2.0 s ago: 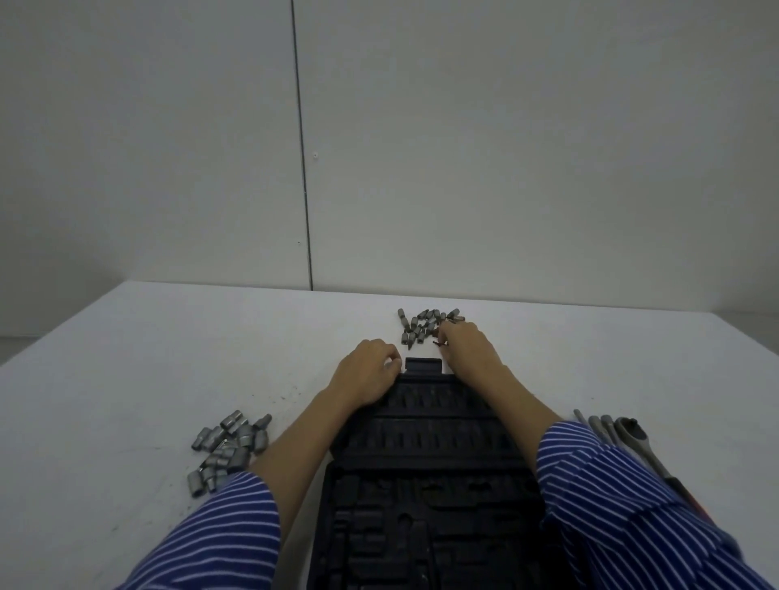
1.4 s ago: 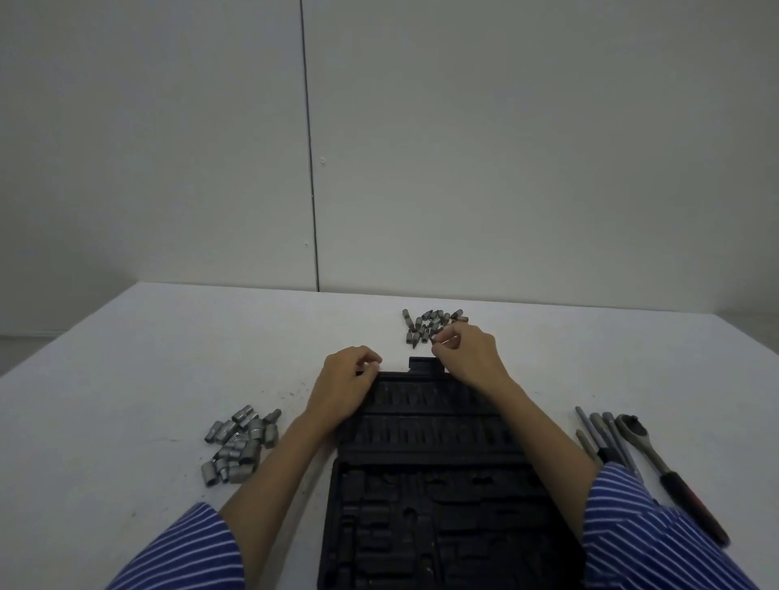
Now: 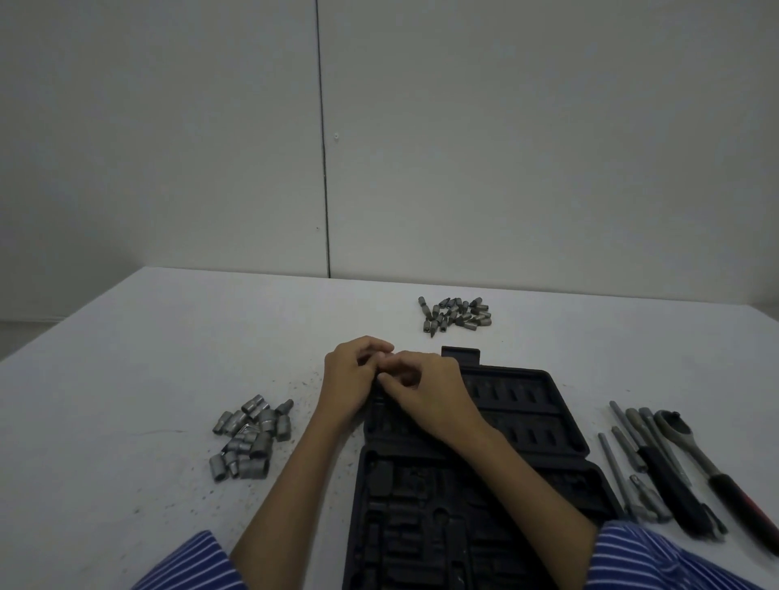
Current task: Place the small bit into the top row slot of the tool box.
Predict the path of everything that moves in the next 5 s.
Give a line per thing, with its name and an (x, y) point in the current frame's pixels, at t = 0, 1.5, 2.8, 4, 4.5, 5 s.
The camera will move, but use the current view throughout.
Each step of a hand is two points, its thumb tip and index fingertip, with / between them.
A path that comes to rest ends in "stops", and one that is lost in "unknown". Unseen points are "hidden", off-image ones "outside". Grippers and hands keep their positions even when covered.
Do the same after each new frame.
left hand: (377, 354)/(392, 350) (376, 356)/(395, 353) (390, 351)/(408, 353) (414, 341)/(422, 347) (415, 340)/(423, 347) (416, 336)/(420, 331)
right hand: (381, 374)/(376, 361) (407, 381)/(381, 372) (422, 365)/(401, 369) (443, 331)/(442, 331) (447, 332)/(451, 326) (436, 322)/(446, 317)

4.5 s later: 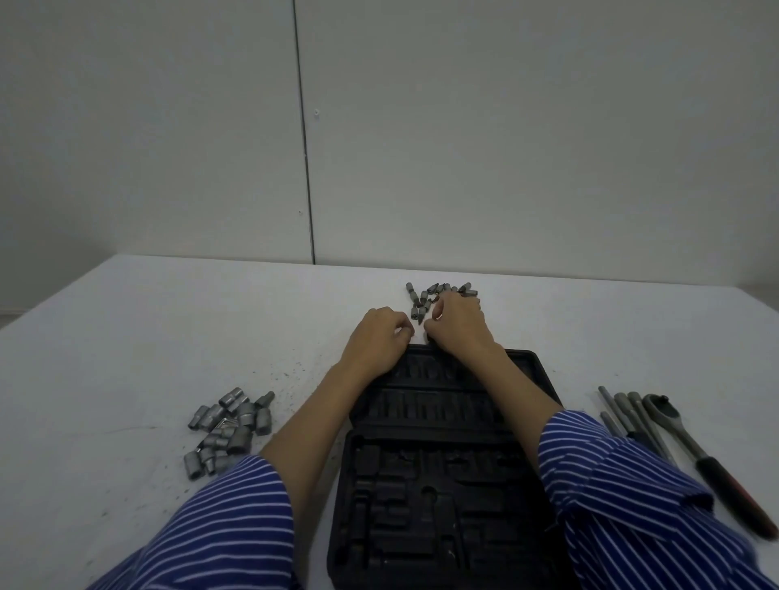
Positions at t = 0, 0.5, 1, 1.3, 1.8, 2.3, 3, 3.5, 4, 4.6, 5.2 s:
small silver socket bit: hidden hidden (421, 319) (404, 347) (391, 361) (386, 363) (385, 373) (385, 373) (388, 370) (395, 363) (397, 362)
left hand: (402, 327)/(411, 334) (403, 323)/(408, 318) (369, 331)/(377, 322) (362, 341)/(373, 333) (360, 343)/(374, 338) (359, 342)/(376, 340) (357, 344)/(375, 341) (357, 344)/(375, 341) (360, 342)/(381, 338) (370, 335)/(389, 330) (377, 335)/(391, 331)
right hand: (435, 318)/(439, 312) (423, 309)/(434, 303) (421, 320)/(421, 320) (406, 347)/(407, 346) (389, 356)/(392, 355) (384, 358)/(387, 356) (409, 364)/(382, 361) (405, 363)/(382, 366) (407, 361)/(385, 363) (415, 354)/(394, 355) (418, 351)/(395, 353)

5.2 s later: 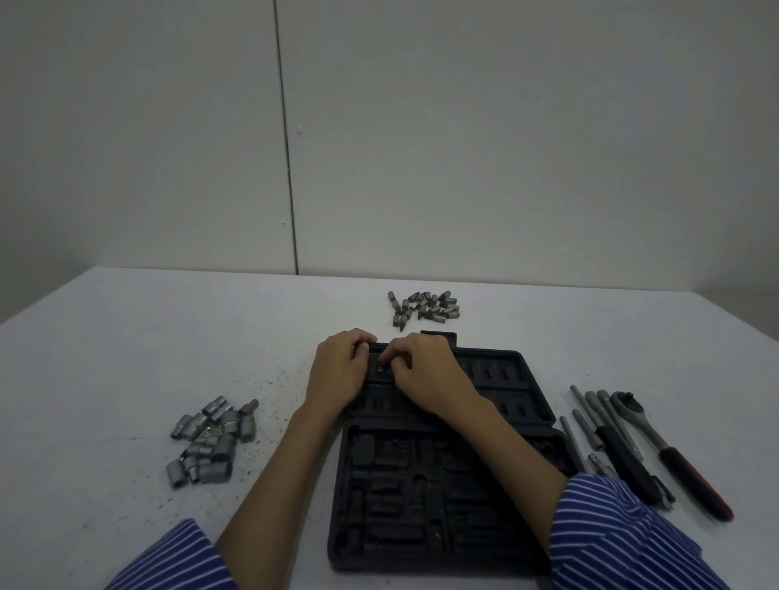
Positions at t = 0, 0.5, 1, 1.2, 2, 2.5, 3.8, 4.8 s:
small silver socket bit: hidden hidden hidden hidden (398, 324) (398, 325) (399, 363) (397, 364)
left hand: (360, 341)/(374, 338) (375, 337)/(383, 341) stops
right hand: (400, 356)/(378, 358) (401, 331)/(387, 329) (414, 320)/(403, 309) (412, 327)/(400, 323) (403, 324)/(398, 321) (404, 324)/(400, 321) (414, 349)/(397, 353) (418, 351)/(395, 362)

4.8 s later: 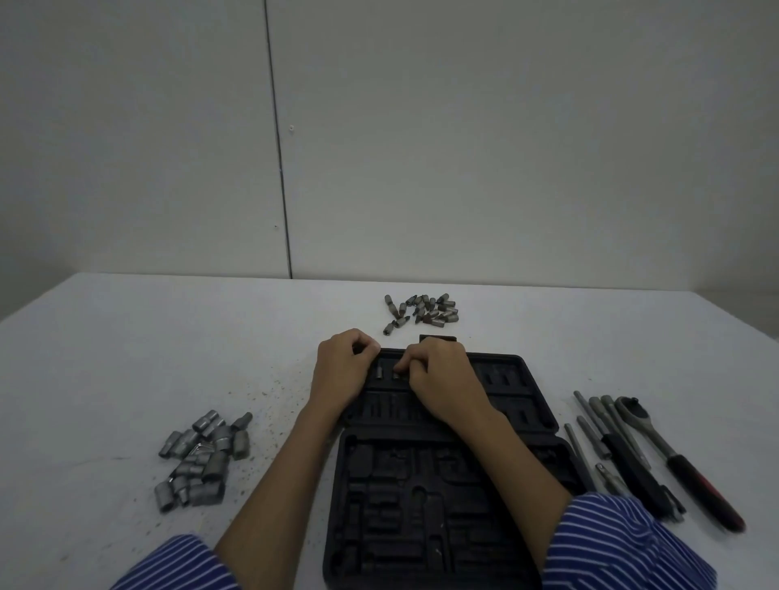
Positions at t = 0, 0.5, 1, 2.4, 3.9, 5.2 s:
small silver socket bit: (389, 328) (389, 328) (389, 328) (395, 324) (397, 347) (419, 376)
left hand: (375, 341)/(376, 347) (374, 341)/(377, 343) (374, 341)/(377, 344) (388, 321)/(377, 326) (388, 334)/(392, 339) (383, 364)/(391, 354)
right hand: (418, 359)/(394, 370) (423, 357)/(393, 362) (422, 355)/(395, 352) (417, 354)/(414, 328) (399, 350)/(397, 336) (416, 377)/(411, 356)

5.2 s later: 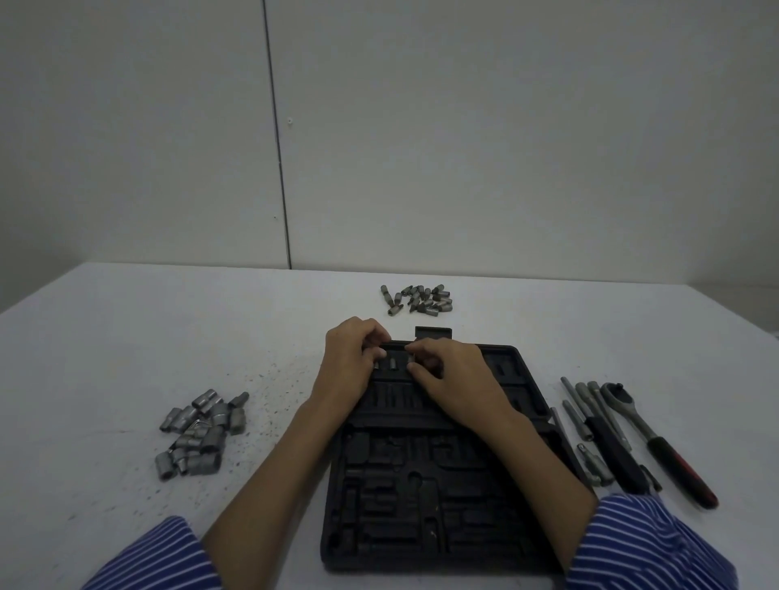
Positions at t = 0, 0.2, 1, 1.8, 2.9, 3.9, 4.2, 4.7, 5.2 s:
left hand: (377, 350)/(385, 340) (376, 348)/(385, 340) (380, 336)/(387, 337) (379, 337)/(385, 339) (379, 336)/(386, 336) (390, 317)/(385, 304) (394, 308)/(385, 298) (392, 304)/(385, 303) (398, 319)/(392, 319)
right hand: (408, 361)/(404, 342) (407, 361)/(402, 340) (428, 358)/(406, 350) (432, 362)/(408, 360) (430, 357)/(407, 355) (426, 351)/(421, 326) stops

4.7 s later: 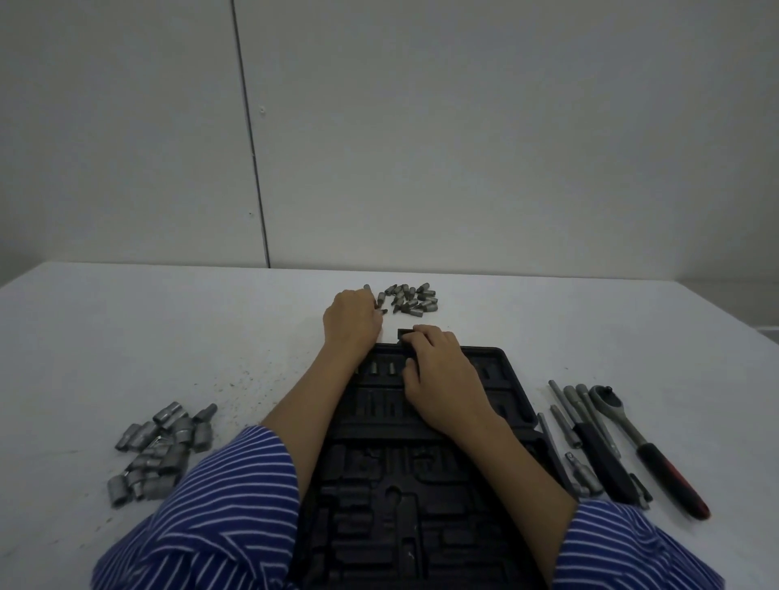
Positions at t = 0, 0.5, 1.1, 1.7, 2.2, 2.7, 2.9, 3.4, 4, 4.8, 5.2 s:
small silver socket bit: (381, 313) (385, 323) (400, 341) (409, 361) (412, 373) (411, 372) stops
left hand: (374, 304)/(367, 303) (379, 321)/(373, 321) (399, 335)/(397, 337) (390, 342)/(395, 337) (386, 347)/(395, 338) (385, 346)/(393, 336) (387, 347)/(394, 336) (389, 346)/(394, 335) (389, 347)/(394, 336) (389, 346)/(394, 335) (398, 335)/(395, 324)
right hand: (409, 354)/(402, 327) (412, 351)/(403, 332) (397, 349)/(400, 340) (413, 368)/(406, 348) (418, 370)/(409, 362) (429, 367)/(408, 361) (431, 368)/(408, 363) (431, 368)/(410, 363) (432, 368)/(408, 357) (427, 366)/(408, 359) (434, 330)/(421, 330)

